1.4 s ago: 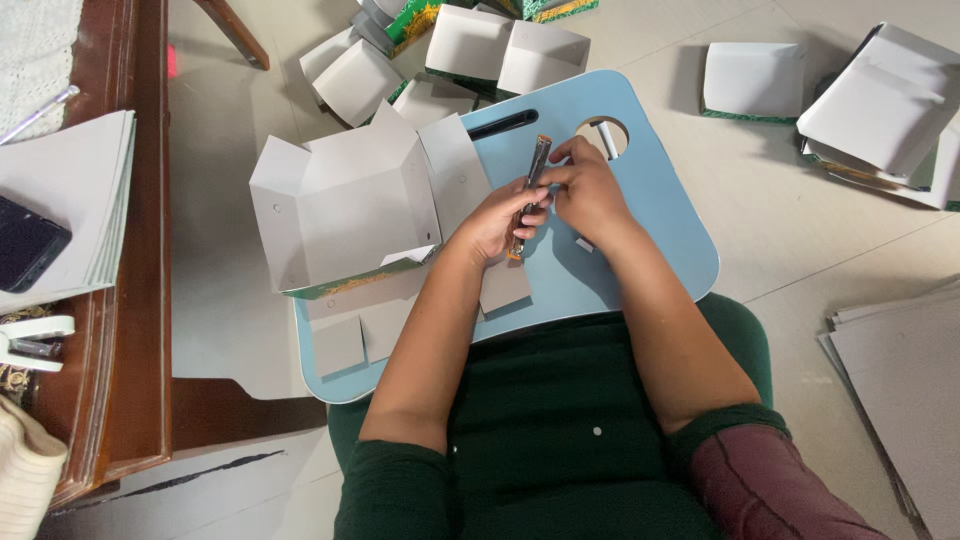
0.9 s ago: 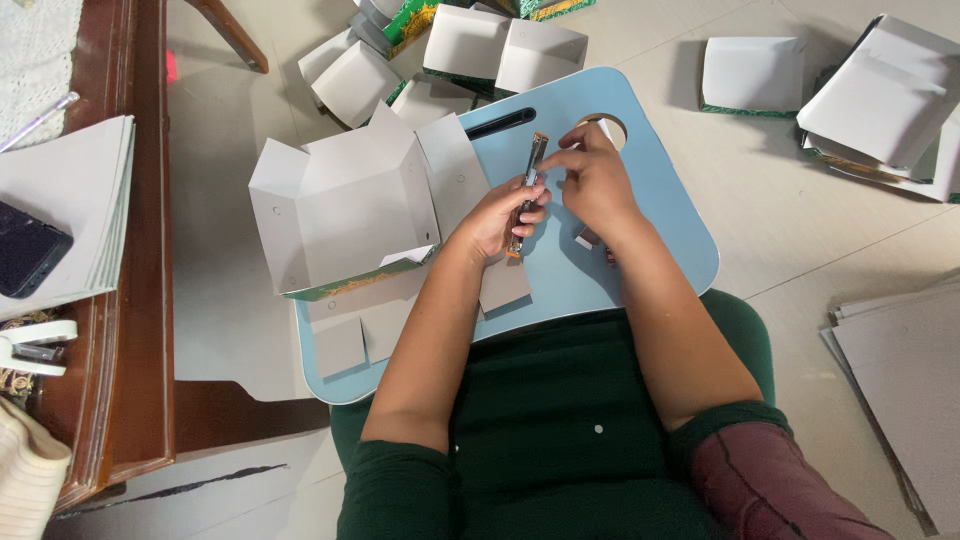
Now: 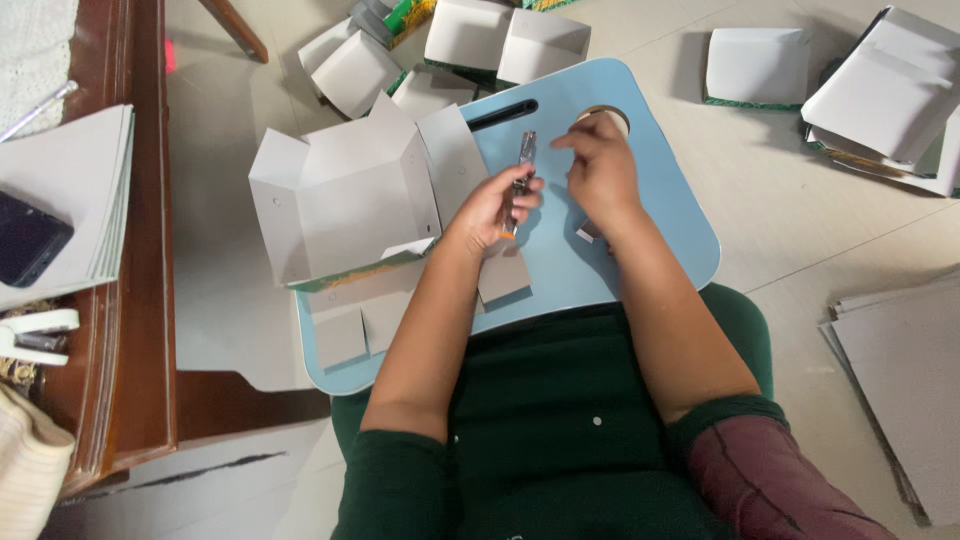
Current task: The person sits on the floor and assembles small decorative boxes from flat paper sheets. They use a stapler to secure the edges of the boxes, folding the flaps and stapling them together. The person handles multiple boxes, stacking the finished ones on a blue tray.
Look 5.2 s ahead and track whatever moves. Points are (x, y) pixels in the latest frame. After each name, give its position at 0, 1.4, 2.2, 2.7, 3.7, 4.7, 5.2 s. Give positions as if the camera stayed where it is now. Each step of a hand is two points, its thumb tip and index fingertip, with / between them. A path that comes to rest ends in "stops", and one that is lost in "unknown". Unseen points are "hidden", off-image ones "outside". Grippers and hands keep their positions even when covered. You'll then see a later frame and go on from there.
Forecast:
metal stapler with orange tips: (519, 185) (510, 342) (477, 272) (478, 263) (473, 259) (485, 261) (488, 272)
small white staple box tray: (588, 231) (592, 260) (604, 249) (612, 241) (612, 241) (609, 261) hidden
left hand: (524, 165)/(529, 173) (500, 314)/(518, 323) (462, 251)/(476, 254) (462, 241)/(477, 244) (460, 237)/(474, 240) (474, 244)/(482, 242) (478, 250)/(484, 250)
right hand: (582, 158)/(556, 142) (611, 255)/(599, 243) (582, 287)/(587, 245) (550, 297)/(559, 245) (651, 229)/(655, 179) (603, 272)/(598, 252) (639, 255)/(646, 255)

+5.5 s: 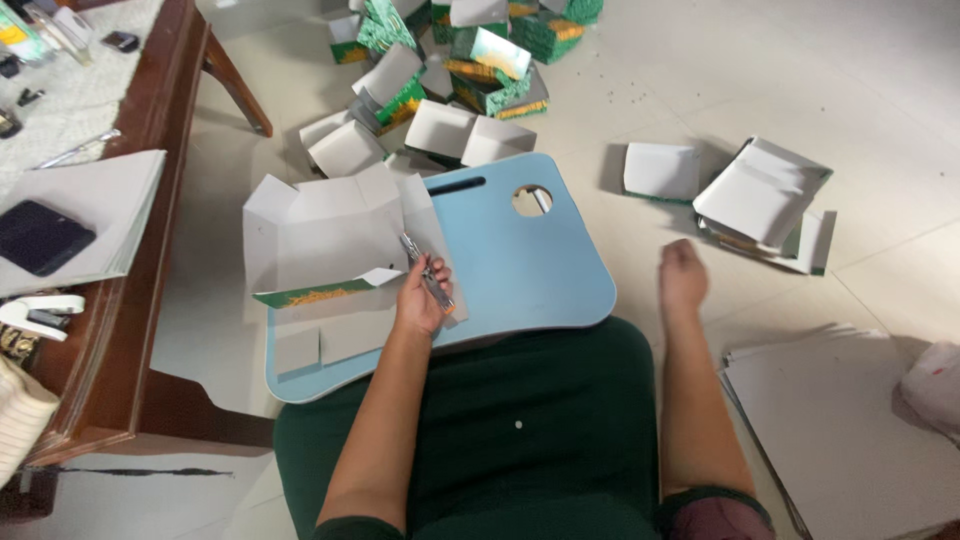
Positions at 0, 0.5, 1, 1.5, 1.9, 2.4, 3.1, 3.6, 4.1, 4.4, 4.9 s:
metal stapler with orange tips: (427, 274) (447, 269) (486, 263) (466, 246) (480, 248) (493, 232) (528, 260) (524, 250) (524, 276) stops
green and white cardboard box: (326, 240) (326, 240) (326, 240) (326, 240) (326, 240) (326, 240) (346, 230) (358, 238) (393, 251) (384, 243) (378, 245)
left hand: (422, 256)/(427, 256) (441, 251)/(446, 253) (484, 248)/(495, 248) (460, 228)/(470, 228) (469, 227)/(484, 235) (474, 236)/(512, 241) (286, 212)/(240, 189) (267, 235)/(260, 236) (286, 219)/(280, 233) (293, 221)/(288, 229) (305, 237)/(295, 233)
right hand: (668, 245)/(666, 249) (723, 257)/(727, 261) (558, 214)/(561, 219) (589, 205)/(608, 186) (502, 293)/(481, 268) (503, 227)/(509, 200) (527, 272)/(542, 233) (513, 258)/(534, 218) (493, 220)/(504, 170) (535, 199)/(503, 182) (478, 195)/(459, 190)

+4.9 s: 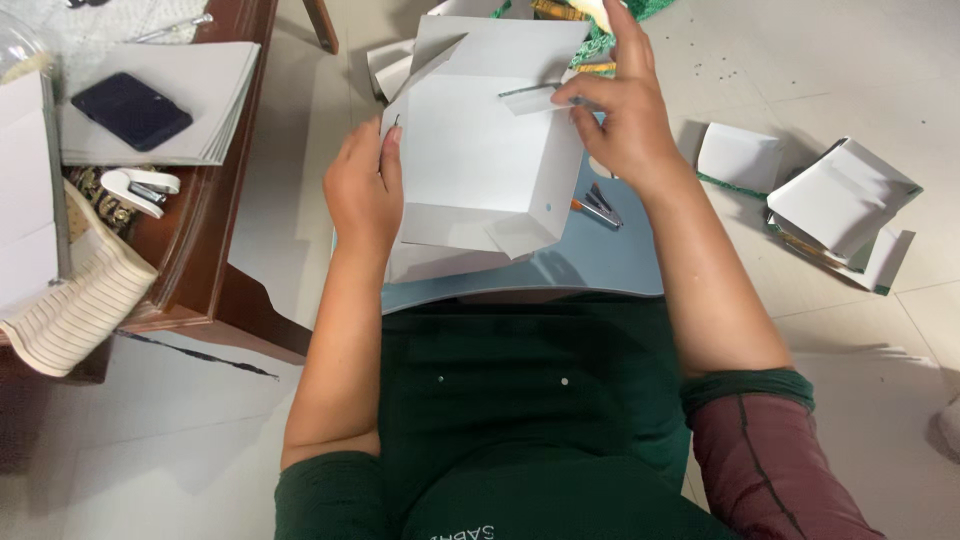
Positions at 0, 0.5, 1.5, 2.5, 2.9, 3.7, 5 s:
metal stapler with orange tips: (598, 208) (598, 208) (598, 208) (598, 208) (598, 208) (608, 200) (557, 235)
green and white cardboard box: (480, 143) (483, 156) (507, 207) (529, 215) (517, 208) (490, 197) (525, 199)
left hand: (394, 130)/(384, 124) (402, 128)/(397, 137) (505, 197)/(511, 186) (518, 216)/(522, 202) (515, 215)/(516, 202) (489, 208)/(483, 195) (519, 213)/(517, 198)
right hand: (580, 109)/(564, 98) (577, 69)/(563, 49) (572, 232)/(579, 207) (585, 231)/(586, 221) (603, 228)/(603, 213) (610, 208)/(619, 175) (541, 249)/(538, 234)

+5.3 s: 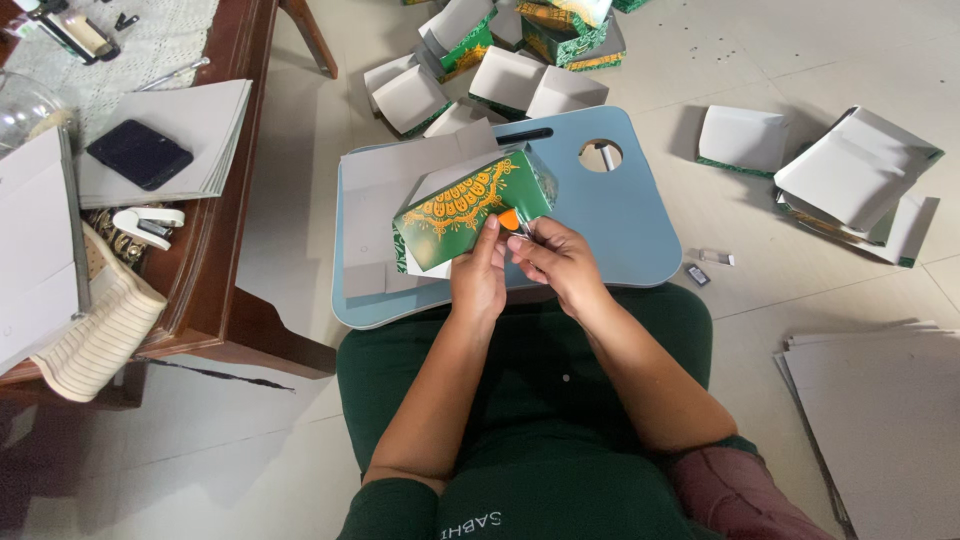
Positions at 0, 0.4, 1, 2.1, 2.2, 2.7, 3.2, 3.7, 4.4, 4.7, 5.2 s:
metal stapler with orange tips: (519, 228) (517, 226) (516, 235) (533, 240) (535, 238) (553, 245) (624, 107) (605, 126) (522, 209) (523, 215) (540, 249)
green and white cardboard box: (471, 206) (469, 208) (463, 199) (479, 189) (477, 191) (475, 199) (534, 195) (536, 232) (518, 235) (538, 191) (521, 182)
left hand: (491, 222)/(491, 207) (499, 230)/(501, 218) (507, 224)/(508, 227) (500, 218)/(497, 205) (497, 214)/(496, 203) (495, 215)/(490, 203) (471, 203)/(468, 183) (445, 157)/(449, 136) (482, 189)/(486, 169) (493, 216)/(480, 162) (492, 229)/(477, 188)
right hand: (515, 241)/(516, 246) (513, 238)/(515, 246) (515, 245)/(514, 262) (530, 251)/(523, 257) (532, 254)/(524, 259) (556, 221)/(552, 173) (598, 138)/(615, 135) (583, 158)/(597, 154) (533, 196)/(516, 166) (540, 195)/(525, 162) (544, 226)/(533, 194)

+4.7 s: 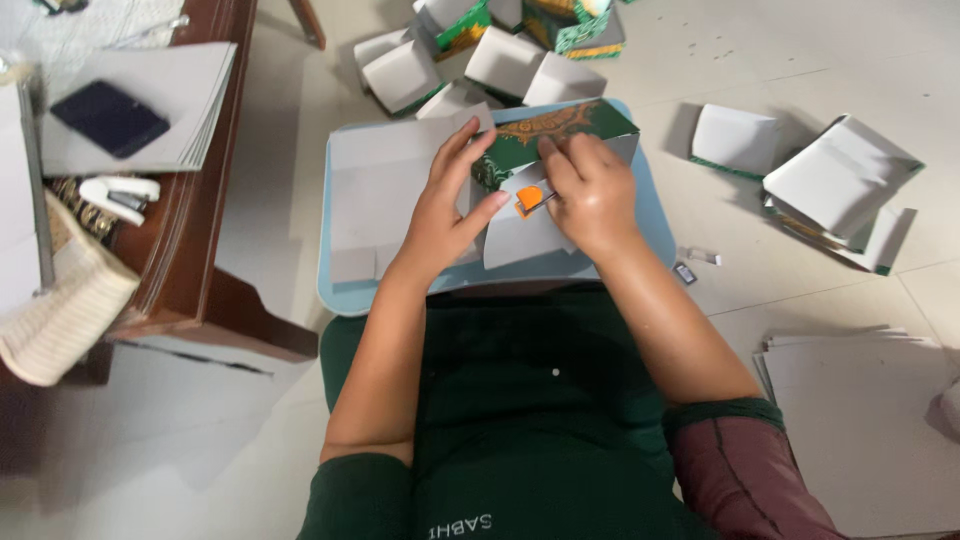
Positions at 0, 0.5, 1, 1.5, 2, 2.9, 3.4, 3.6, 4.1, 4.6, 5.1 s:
metal stapler with orange tips: (535, 198) (547, 235) (534, 235) (536, 226) (541, 225) (554, 242) (521, 235) (521, 229) (524, 229) (518, 231) (511, 239)
green and white cardboard box: (552, 172) (535, 162) (535, 158) (536, 168) (527, 162) (525, 165) (523, 165) (533, 170) (532, 169) (550, 172) (540, 184)
left hand: (503, 197)/(493, 137) (499, 210)/(487, 166) (494, 220)/(484, 177) (497, 234)/(488, 193) (492, 233)/(480, 190) (491, 234)/(478, 193) (489, 235)/(476, 195) (494, 243)/(485, 201) (496, 244)/(488, 203) (501, 233)/(511, 227) (501, 221)/(507, 225)
right hand: (552, 177)/(541, 141) (553, 210)/(546, 176) (527, 239)/(514, 238) (530, 226)/(515, 236) (562, 222)/(536, 168) (553, 229)/(545, 199) (529, 225)/(509, 242) (526, 221)/(509, 239) (525, 221)/(516, 244) (521, 227)/(511, 239) (515, 235)/(504, 248)

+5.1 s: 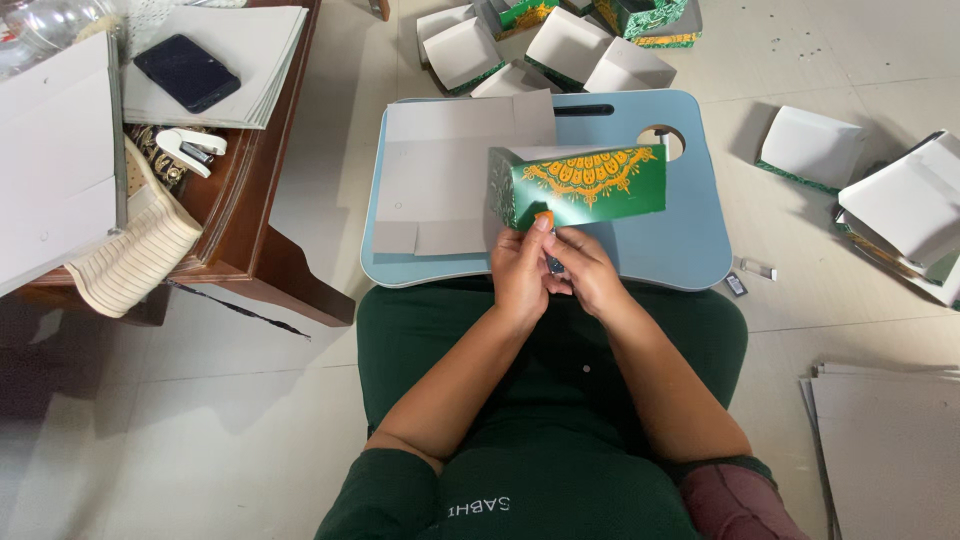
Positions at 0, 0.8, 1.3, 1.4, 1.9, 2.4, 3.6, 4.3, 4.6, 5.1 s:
metal stapler with orange tips: (549, 240) (564, 271) (617, 220) (613, 222) (607, 286) stops
green and white cardboard box: (581, 185) (507, 143) (537, 198) (524, 217) stops
beige fabric support belt: (142, 240) (142, 240) (142, 240) (142, 240) (142, 240) (189, 294) (178, 317) (194, 336) (184, 348) (273, 394)
stack of flat white box sheets: (55, 158) (55, 158) (55, 158) (55, 158) (55, 158) (55, 158) (4, 237) (19, 240) outside outside
left hand: (538, 220)/(544, 224) (497, 170)/(502, 154) (554, 228)/(536, 181) (507, 225)/(488, 187) (89, 350)/(60, 357) (101, 314)/(96, 268) (39, 291)/(36, 246) (48, 299)/(53, 255) (93, 363)/(61, 391) (172, 387)/(184, 366)
right hand: (550, 235)/(539, 247) (559, 291)/(556, 290) (615, 227)/(630, 204) (610, 229)/(628, 193) (404, 247)/(381, 205) (230, 343)/(174, 317) (273, 404)/(251, 394) (366, 342)/(326, 333) (363, 338)/(326, 326) (408, 495)/(380, 485)

